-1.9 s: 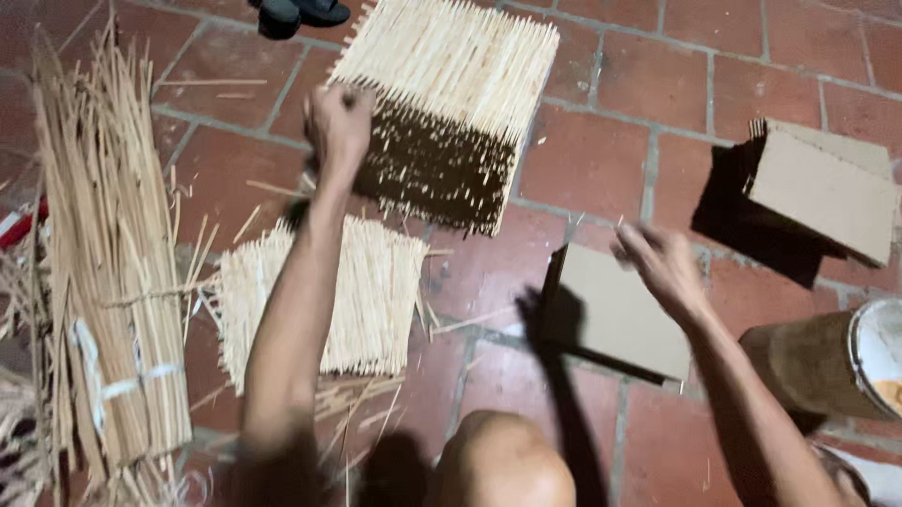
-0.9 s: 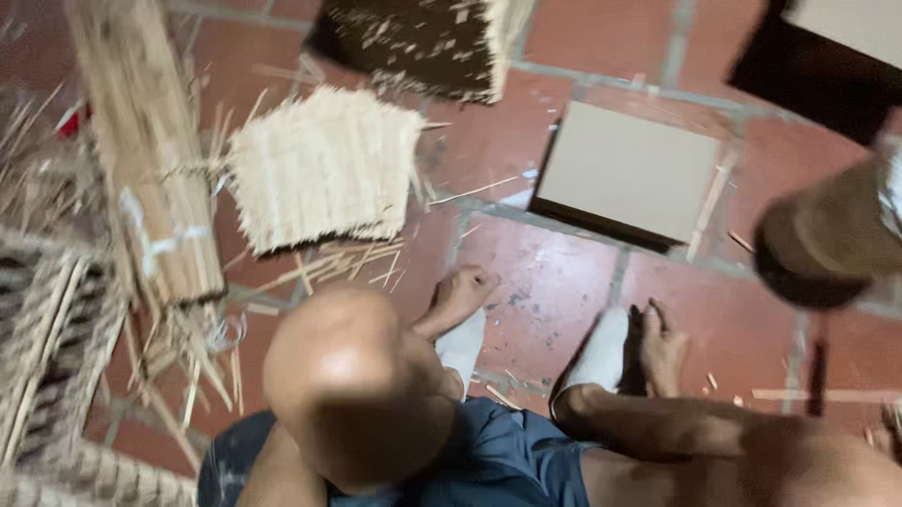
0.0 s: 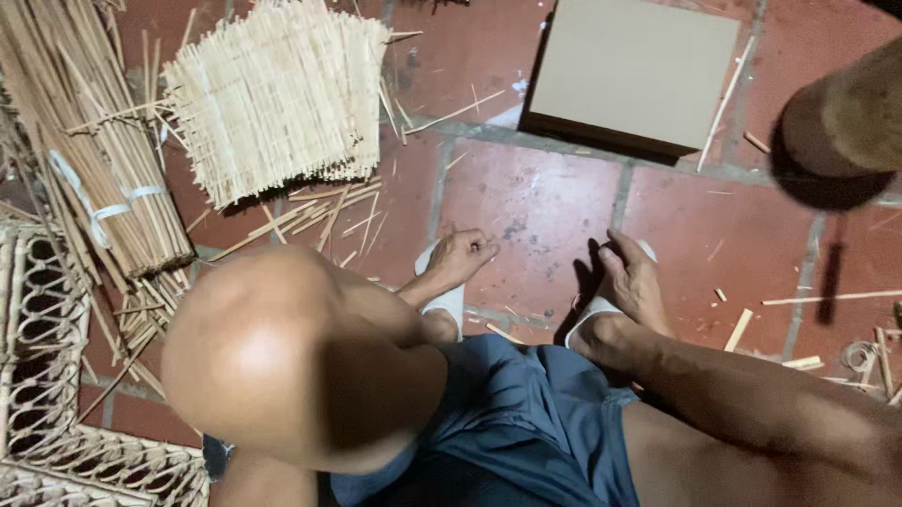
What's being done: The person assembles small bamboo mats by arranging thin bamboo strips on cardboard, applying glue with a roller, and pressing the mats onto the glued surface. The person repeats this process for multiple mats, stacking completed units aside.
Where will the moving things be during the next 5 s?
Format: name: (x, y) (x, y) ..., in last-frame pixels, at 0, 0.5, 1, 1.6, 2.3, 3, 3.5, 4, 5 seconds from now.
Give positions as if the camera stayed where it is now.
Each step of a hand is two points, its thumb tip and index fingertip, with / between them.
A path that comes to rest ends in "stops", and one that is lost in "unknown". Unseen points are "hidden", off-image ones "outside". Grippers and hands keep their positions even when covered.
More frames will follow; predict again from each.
woven bamboo mat: (261, 114) (261, 114) (261, 114) (261, 114) (264, 105) (275, 117) (249, 133) outside (625, 101)
left hand: (496, 246)/(482, 255) (495, 276)/(479, 281) (441, 210)/(436, 228) (345, 118)/(292, 98) (247, 97)/(232, 88) (204, 151)/(200, 144) (180, 124)/(164, 131) outside (638, 161)/(657, 121)
right hand: (606, 250)/(611, 231) (580, 292)/(590, 298) (566, 247)/(566, 241) (583, 245)/(580, 238) (582, 246)/(581, 240) (579, 249)/(578, 243) (580, 255)/(579, 247) (629, 209)/(584, 218) (719, 379)/(723, 379)

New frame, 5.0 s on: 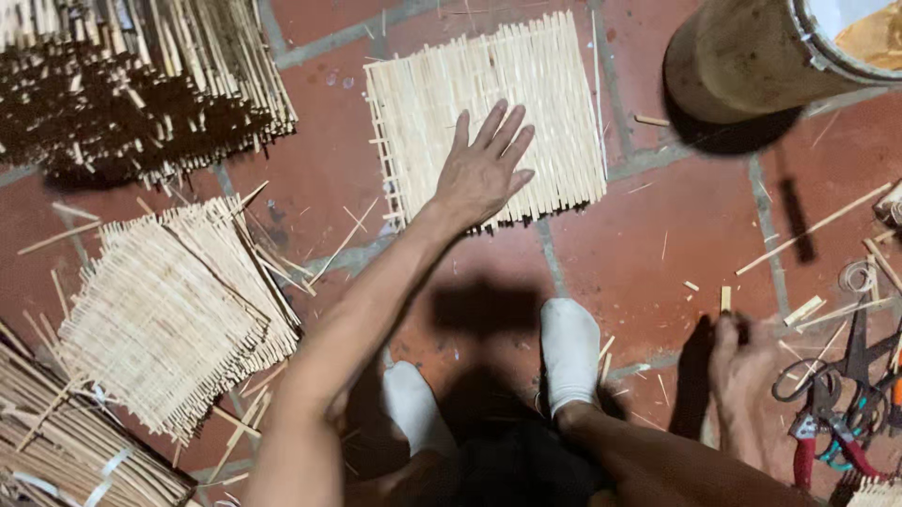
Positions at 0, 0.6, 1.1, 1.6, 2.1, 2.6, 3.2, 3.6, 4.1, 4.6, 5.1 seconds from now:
woven bamboo mat: (485, 124) (467, 116) (469, 112) (478, 107) (482, 105) (489, 105) (492, 103) (488, 98) (498, 93) stops
short flat bamboo stick: (726, 307) (726, 307) (755, 328) (591, 192) (585, 186) (527, 193) (525, 189) (493, 201) (477, 203) (448, 205) (462, 216)
left hand: (532, 168)/(530, 118) (520, 153)/(522, 105) (524, 154)/(527, 106) (560, 126)/(572, 84) (562, 120)/(577, 82) (531, 128)/(542, 90) (533, 126)/(544, 88) (511, 124)/(514, 74) (508, 124)/(515, 75) stops
right hand: (724, 320)/(730, 314) (756, 339)/(755, 337) (706, 344)/(719, 339) (600, 228)/(597, 211) (599, 229)/(599, 213) (559, 226)/(561, 224) (559, 218)/(561, 214) (532, 228)/(535, 223) (528, 231)/(529, 225) (505, 235)/(507, 225) (509, 238)/(512, 233)

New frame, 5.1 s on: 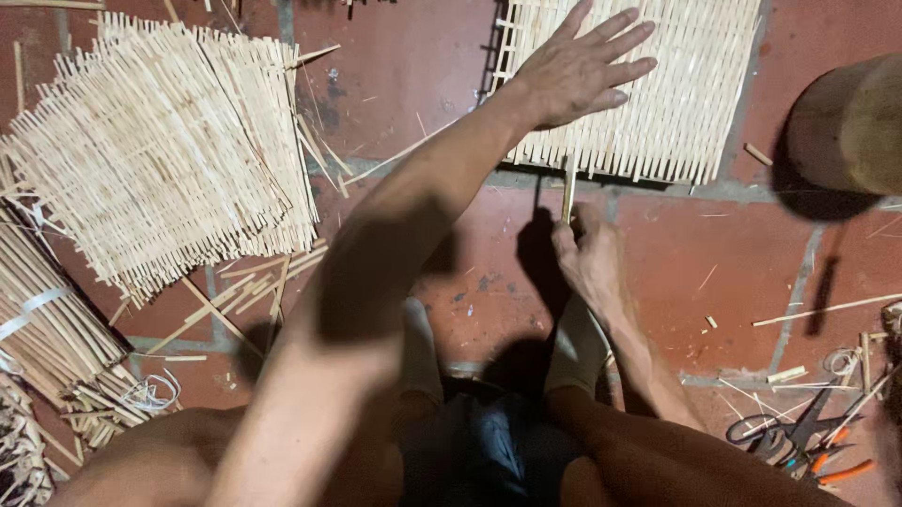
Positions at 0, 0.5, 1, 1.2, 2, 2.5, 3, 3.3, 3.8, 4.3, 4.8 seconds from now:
woven bamboo mat: (626, 79) (623, 80) (617, 72) (615, 72) (607, 74) (602, 87) (599, 87) (596, 92) (584, 129) stops
short flat bamboo stick: (568, 194) (537, 189) (572, 204) (569, 193) (601, 196) (626, 227) (631, 234) (641, 231) (829, 69) outside outside
left hand: (621, 106)/(653, 64) (616, 110)/(648, 70) (622, 106)/(645, 72) (627, 108)/(654, 67) (634, 129)/(657, 81) (634, 142)/(660, 85) (639, 148)/(662, 96) (665, 145)/(689, 92) (649, 176)/(658, 111) (652, 171)/(660, 107) (655, 167)/(663, 102)
right hand: (564, 228)/(567, 223) (534, 216)/(543, 213) (567, 232)/(569, 227) (566, 224)/(569, 222) (594, 223)/(599, 222) (618, 252)/(625, 249) (622, 259)/(626, 245) (634, 248)/(639, 236) (772, 108)/(765, 111) outside outside

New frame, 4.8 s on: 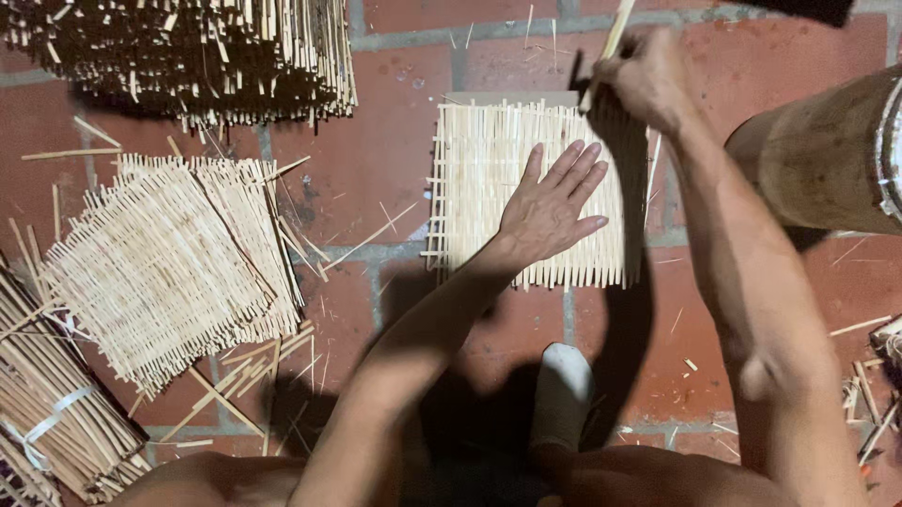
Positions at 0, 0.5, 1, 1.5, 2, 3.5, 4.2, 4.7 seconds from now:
short flat bamboo stick: (607, 52) (589, 52) (562, 48) (567, 48) (577, 43) (606, 66) (654, 64) (575, 64)
left hand: (604, 220)/(601, 162) (604, 219)/(601, 160) (587, 227)/(568, 156) (589, 226)/(570, 156) (590, 226)/(571, 157) (587, 231)/(584, 171) stops
right hand: (607, 66)/(604, 60) (581, 81)/(585, 79) (551, 64)/(551, 69) (555, 67)/(555, 68) (569, 58)/(566, 60) (600, 78)/(600, 79) (642, 75)/(641, 76) (567, 86)/(571, 86)

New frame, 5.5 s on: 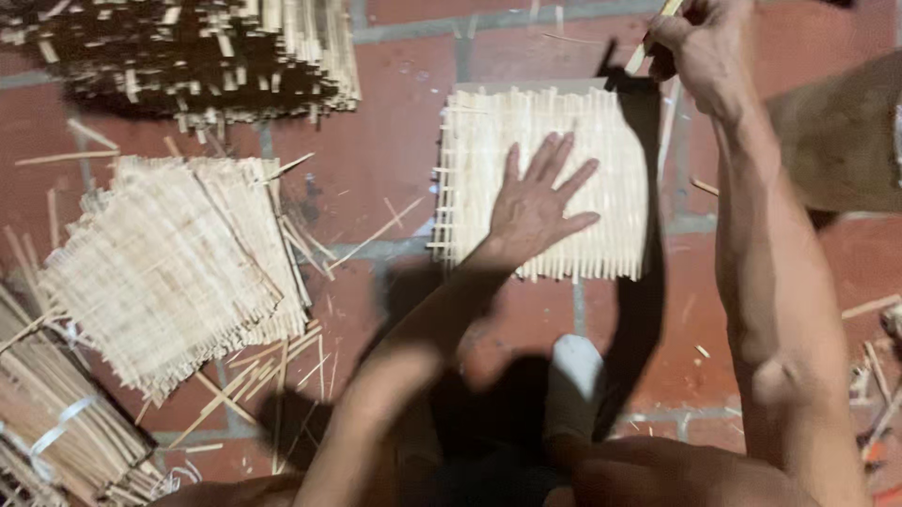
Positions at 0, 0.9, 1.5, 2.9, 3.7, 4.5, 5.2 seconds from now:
woven bamboo mat: (544, 183) (538, 183) (541, 176) (420, 325) (484, 342) stops
short flat bamboo stick: (654, 34) (637, 43) (682, 198) (684, 217) stops
left hand: (595, 218)/(594, 156) (611, 223)/(596, 151) (519, 150)/(520, 123) (314, 325)/(321, 315) (355, 309)/(358, 305) (332, 311)/(333, 307) (377, 309)/(370, 297)
right hand: (659, 18)/(653, 25) (625, 68)/(624, 46) (680, 217)/(680, 206) (530, 317)/(526, 304) outside outside unknown

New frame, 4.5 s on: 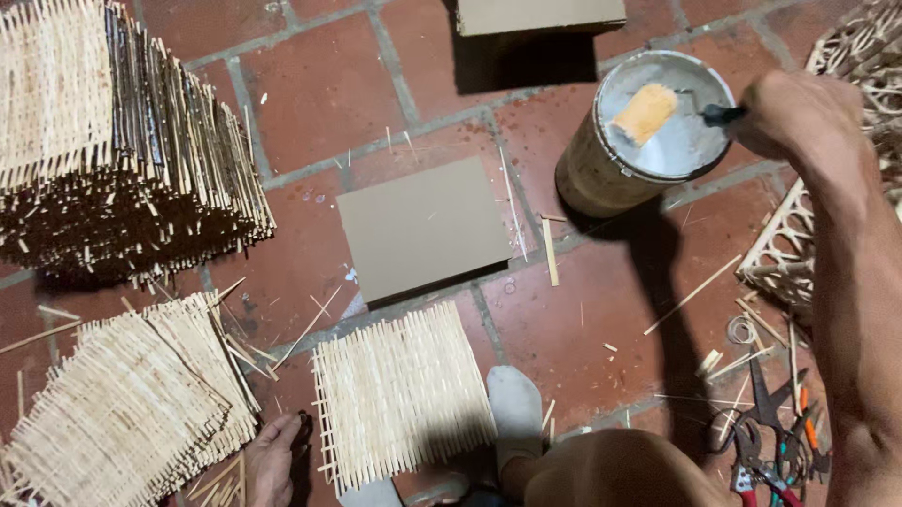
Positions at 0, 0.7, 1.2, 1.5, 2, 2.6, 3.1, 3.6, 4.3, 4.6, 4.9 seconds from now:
yellow glue roller with dark handle: (645, 113) (663, 106) (678, 100) (679, 96) (417, 203) (405, 213) (457, 175) (476, 186) (486, 237) (429, 173) (434, 220)
left hand: (295, 420)/(297, 417) (336, 404)/(330, 396) (329, 387)/(340, 375) (357, 403)/(348, 397) (367, 415)/(361, 413) (367, 416)/(362, 413) (367, 417)/(361, 413) (371, 418)/(361, 416) (398, 406)/(389, 389) (370, 333)/(376, 314) (292, 180)/(296, 180)

